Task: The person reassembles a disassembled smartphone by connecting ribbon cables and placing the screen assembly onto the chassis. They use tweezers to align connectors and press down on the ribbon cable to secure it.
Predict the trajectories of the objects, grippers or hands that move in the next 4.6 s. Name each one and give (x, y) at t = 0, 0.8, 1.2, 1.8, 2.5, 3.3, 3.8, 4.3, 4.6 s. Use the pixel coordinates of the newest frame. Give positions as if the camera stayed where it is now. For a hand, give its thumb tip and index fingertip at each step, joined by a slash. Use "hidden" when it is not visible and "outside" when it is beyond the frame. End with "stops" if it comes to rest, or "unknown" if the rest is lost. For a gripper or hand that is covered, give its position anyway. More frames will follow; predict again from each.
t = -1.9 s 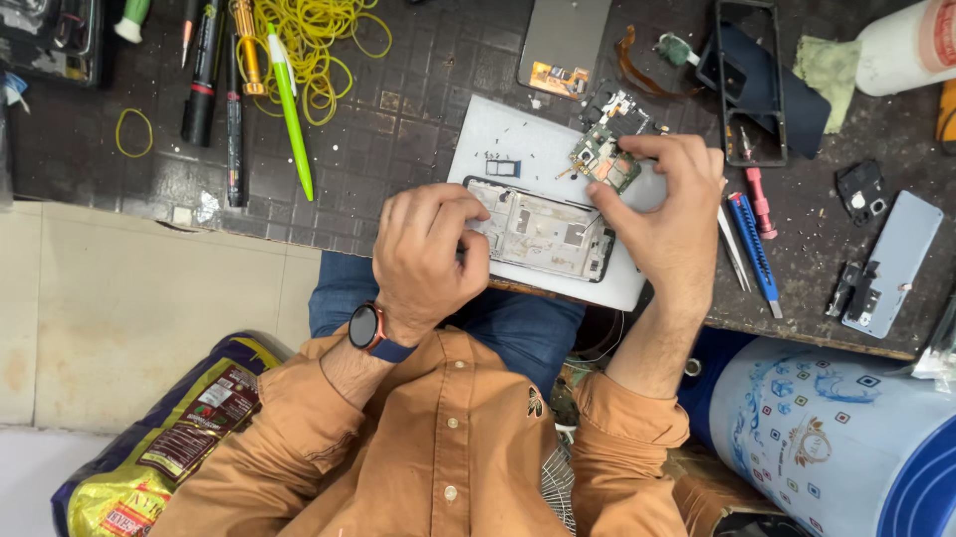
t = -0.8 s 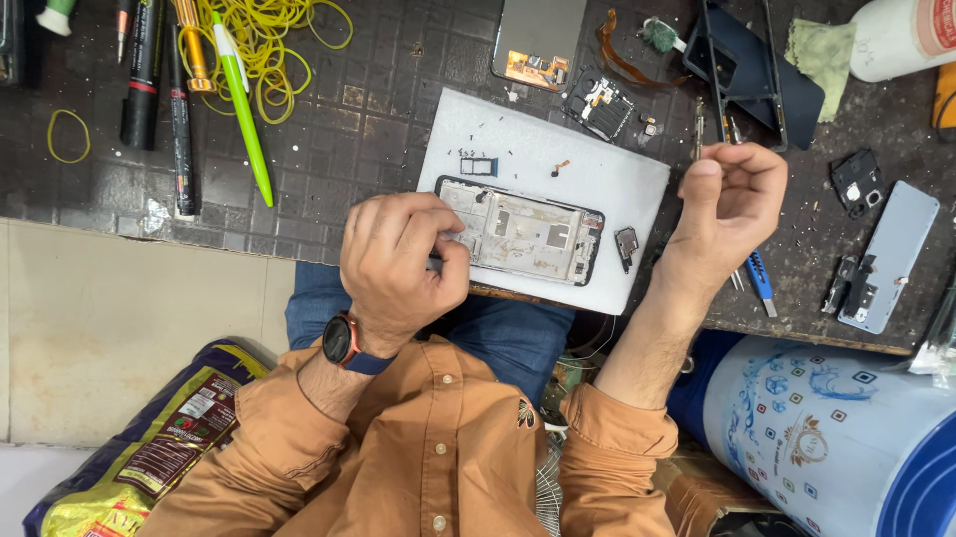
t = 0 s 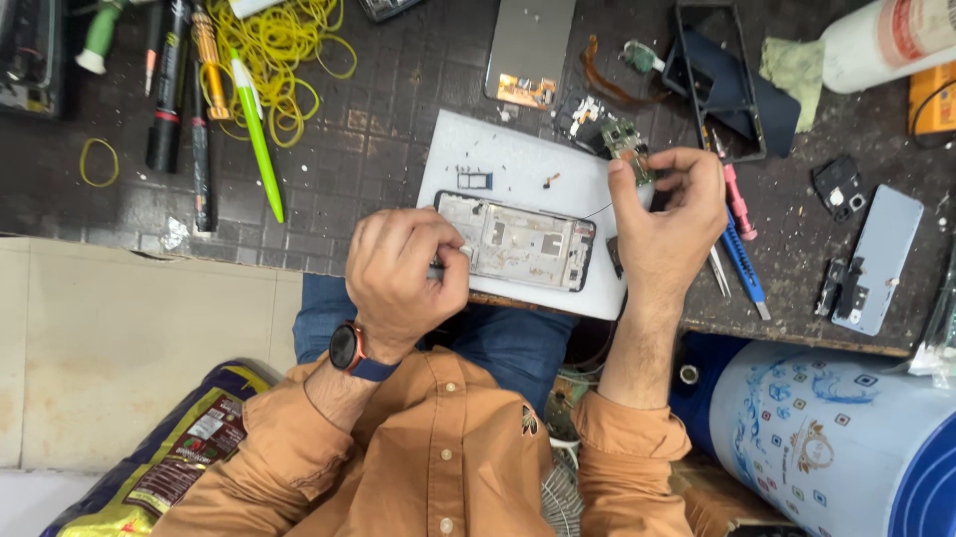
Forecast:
orange ribbon cable: (605, 84) (605, 84) (600, 77) (641, 279) (570, 362) (580, 253) (570, 242) stops
left hand: (441, 240)/(450, 241) (442, 241)/(451, 242) (445, 241)/(454, 240) (460, 245)/(447, 223) (523, 334)/(512, 325) (551, 252)/(528, 254) (547, 245)/(521, 247) stops
right hand: (617, 165)/(655, 169) (632, 110)/(639, 100) (620, 112)/(631, 95) (641, 286)/(665, 287) (650, 387)/(610, 340) (601, 261)/(615, 258) (589, 253)/(600, 242) stops

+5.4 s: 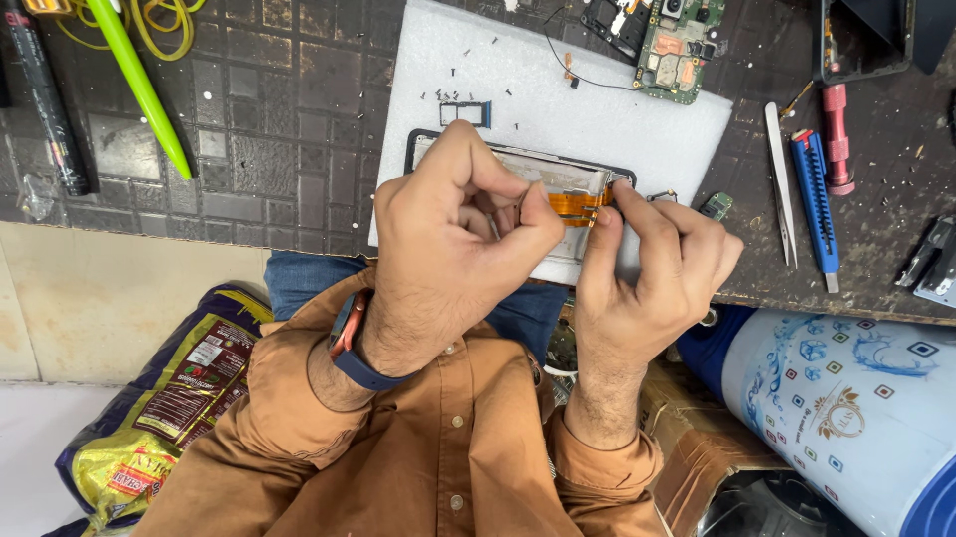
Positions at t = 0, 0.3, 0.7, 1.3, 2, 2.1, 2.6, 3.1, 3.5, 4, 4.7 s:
metal tweezers: (781, 183) (781, 183) (781, 183) (781, 183) (781, 183) (781, 183) (781, 183) (781, 183) (781, 183) (782, 169) (878, 263)
left hand: (547, 189)/(505, 197) (547, 187)/(502, 195) (545, 182)/(501, 194) (540, 183)/(500, 188) (573, 199)/(539, 158) (576, 203)/(550, 160) (570, 192)/(548, 171) (572, 191)/(556, 175) (587, 197)/(566, 175) (572, 203)/(564, 175) (584, 192)/(566, 176)
right hand: (609, 209)/(622, 186) (620, 212)/(620, 191) (612, 217)/(610, 206) (609, 226)/(616, 196) (614, 227)/(626, 200) (616, 227)/(618, 198) (612, 239)/(615, 188) (602, 234)/(619, 186) (596, 228)/(620, 185) (797, 230)/(820, 206) (827, 282)/(843, 245)

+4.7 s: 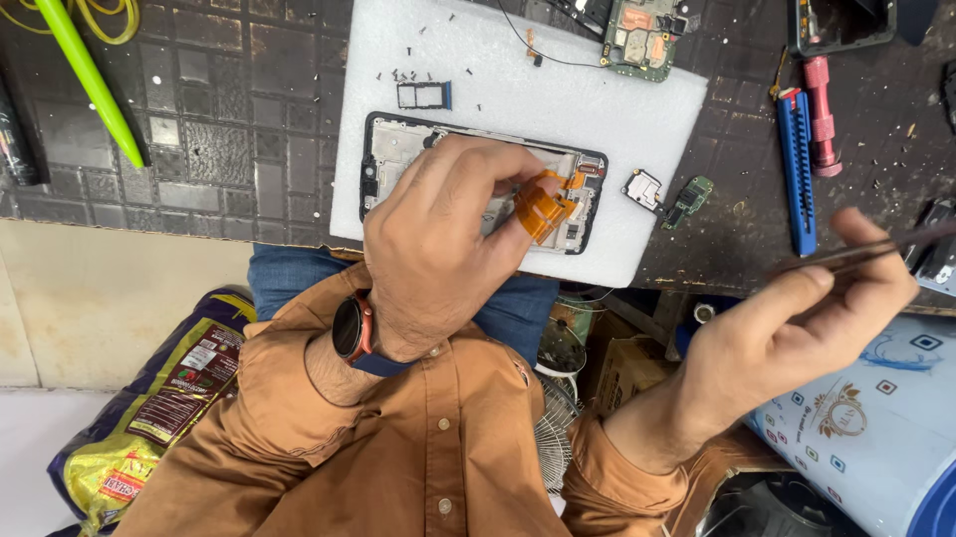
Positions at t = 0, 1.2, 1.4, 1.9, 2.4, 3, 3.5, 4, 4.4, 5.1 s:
orange ribbon cable: (545, 204) (546, 215) (546, 218) (543, 233) (542, 229) (538, 219) (534, 210) (515, 209) (507, 197) (513, 197)
metal tweezers: (866, 249) (651, 266) (645, 269) (641, 277) (655, 283) (660, 280) (676, 302) (678, 320) (666, 317) (445, 347)
left hand: (547, 180)/(523, 163) (545, 192)/(528, 167) (545, 193)/(527, 168) (551, 186)/(532, 182) (550, 190)/(531, 182) (548, 191)/(517, 170) (530, 191)/(513, 168) (465, 215)/(420, 183) (455, 195)/(449, 171) (449, 184)/(436, 169)
right hand: (815, 270)/(829, 231) (608, 206)/(637, 226) (602, 204)/(633, 225) (602, 207)/(627, 227) (621, 218)/(645, 234) (631, 221)/(659, 234) (655, 244)/(676, 251) (659, 242)/(674, 251) (651, 239)/(681, 242) (530, 280)/(499, 206)

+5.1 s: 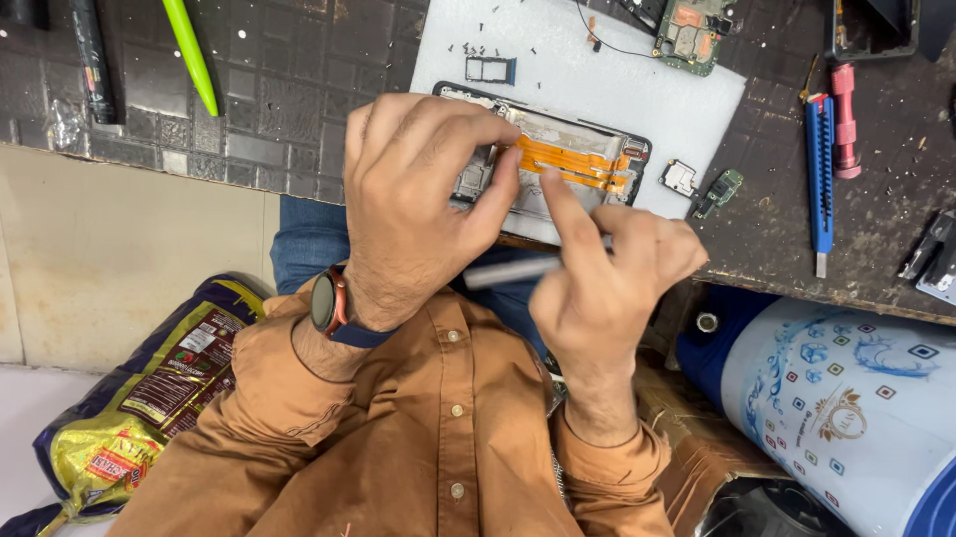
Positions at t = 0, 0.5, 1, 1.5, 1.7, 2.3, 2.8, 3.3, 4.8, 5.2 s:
metal tweezers: (530, 267) (520, 229) (540, 227) (730, 216) (804, 211) (780, 167) stops
small green charging board: (719, 192) (719, 192) (719, 192) (719, 192) (719, 192) (719, 192) (736, 213) (690, 233) (624, 155) (621, 154)
left hand: (509, 151)/(504, 132) (507, 170)/(512, 140) (515, 203)/(525, 149) (531, 191)/(525, 160) (521, 182)/(525, 160) (515, 183)/(524, 157) (522, 176)/(524, 157) (521, 175)/(523, 155) stops
right hand: (571, 250)/(552, 173) (563, 234)/(545, 156) (570, 234)/(556, 157) (693, 261)/(711, 226) (767, 257)/(791, 238) (720, 216)/(758, 176) (716, 219)/(751, 216) (698, 243)/(722, 259) (638, 157)/(677, 140) (617, 193)/(646, 143)

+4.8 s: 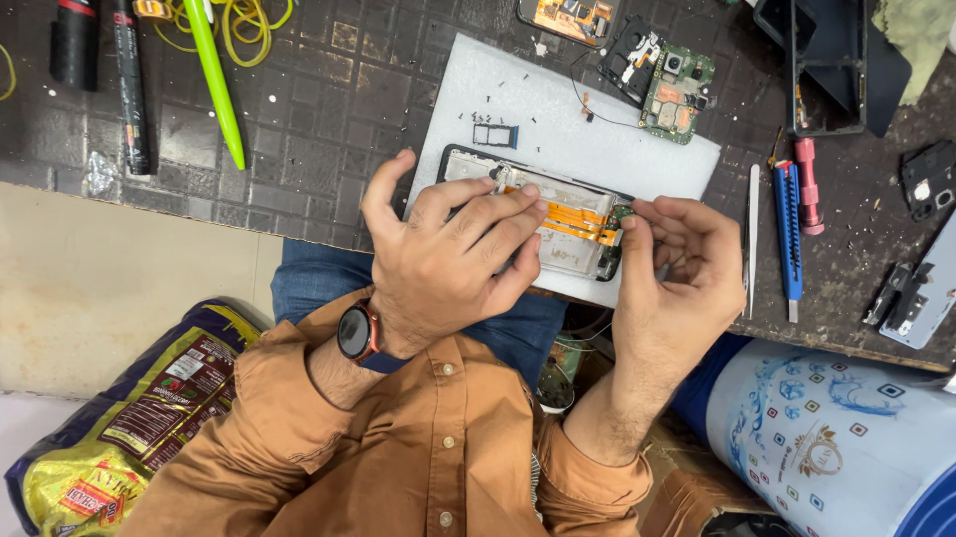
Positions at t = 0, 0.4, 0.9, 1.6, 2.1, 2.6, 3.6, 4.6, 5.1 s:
orange ribbon cable: (568, 218) (565, 215) (566, 216) (570, 217) (571, 228) (572, 235) (554, 232) (540, 257) (540, 257)
small green charging board: (621, 216) (619, 217) (619, 219) (620, 216) (624, 217) (624, 218) hidden hidden (715, 278)
grey phone screen panel: (569, 18) (569, 18) (569, 18) (569, 18) (569, 18) (569, 18) (569, 18) outside (602, 285)
left hand: (535, 230)/(532, 213) (528, 231)/(532, 209) (530, 232)/(534, 207) (530, 231)/(536, 209) (529, 231)/(536, 209) (530, 235)/(533, 213) (517, 236)/(521, 223) (506, 264)/(486, 230) (564, 289)/(550, 269)
right hand: (633, 218)/(668, 206) (615, 250)/(642, 210) (616, 246)/(637, 207) (614, 245)/(636, 204) (619, 247)/(648, 208) (617, 249)/(654, 202) (607, 21)/outside outside (643, 295)/(631, 257)

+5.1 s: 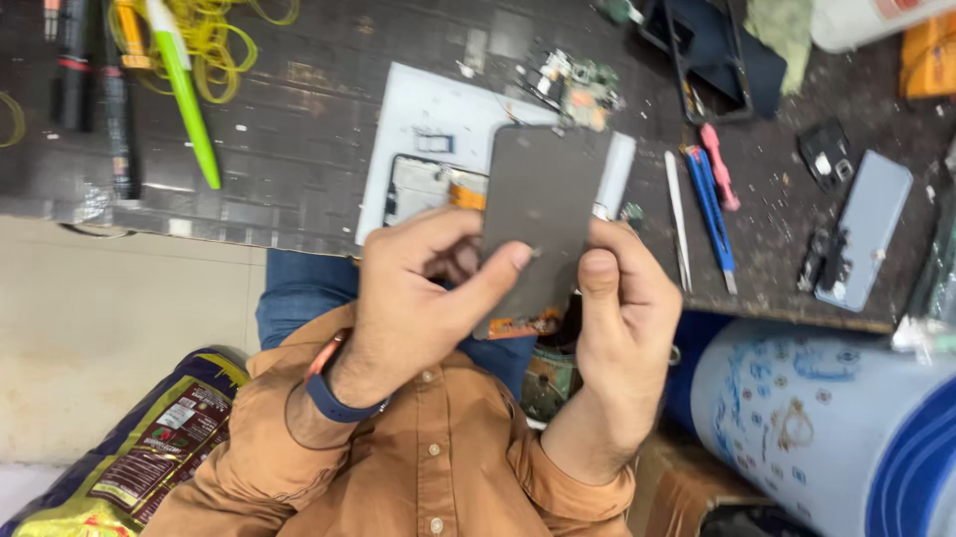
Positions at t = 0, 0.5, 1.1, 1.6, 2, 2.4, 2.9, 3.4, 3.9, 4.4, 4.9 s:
grey phone screen panel: (538, 224) (529, 213) (537, 218) (526, 223) (570, 262) (630, 312) (658, 286) (658, 284) (685, 278) (649, 250) (603, 233)
phone chassis: (441, 194) (441, 194) (441, 194) (441, 194) (441, 194) (441, 194) (488, 215) (511, 188) (530, 214) (525, 212) (514, 204)
left hand: (520, 251)/(508, 239) (513, 246)/(494, 228) (516, 256)/(498, 237) (493, 237)/(499, 218) (531, 282)/(522, 234) (500, 273)/(472, 151) (434, 269)/(425, 163) (467, 189)/(426, 176) (525, 113)/(500, 140) (541, 120)/(500, 146) (543, 125)/(500, 150)
right hand: (586, 252)/(575, 227) (543, 315)/(565, 278) (556, 304)/(570, 276) (597, 326)/(556, 311) (589, 331)/(514, 287) (606, 366)/(550, 317) (627, 334)/(603, 289) (625, 315)/(613, 282) (649, 298)/(646, 286) (629, 278)/(630, 252) (602, 271)/(600, 247)

